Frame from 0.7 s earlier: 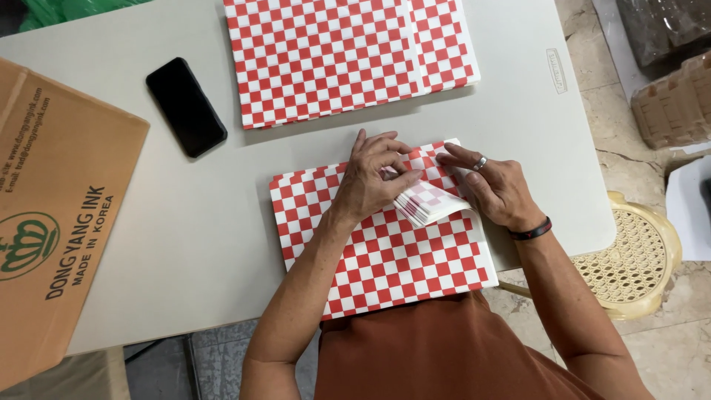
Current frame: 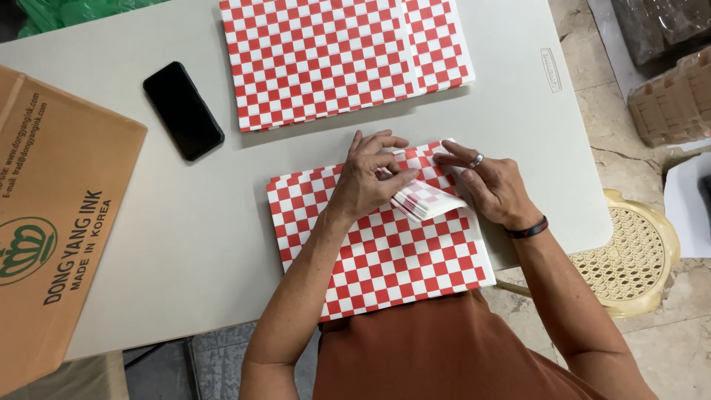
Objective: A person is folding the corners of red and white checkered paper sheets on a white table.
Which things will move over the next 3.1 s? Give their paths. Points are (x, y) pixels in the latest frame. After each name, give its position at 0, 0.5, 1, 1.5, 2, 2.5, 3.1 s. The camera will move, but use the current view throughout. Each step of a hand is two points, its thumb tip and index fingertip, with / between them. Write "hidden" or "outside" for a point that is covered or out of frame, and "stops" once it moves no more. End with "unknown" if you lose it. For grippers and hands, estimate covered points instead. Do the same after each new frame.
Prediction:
left hand: (415, 175)/(401, 178) (405, 177)/(410, 159) (416, 178)/(403, 179) (406, 172)/(410, 151) (405, 183)/(410, 164) (404, 171)/(408, 163) (282, 251)/(279, 228)
right hand: (467, 170)/(443, 139) (487, 163)/(463, 129) (473, 167)/(452, 137) (495, 166)/(473, 126) (464, 187)/(451, 155) (449, 196)/(451, 165) (500, 203)/(497, 196)

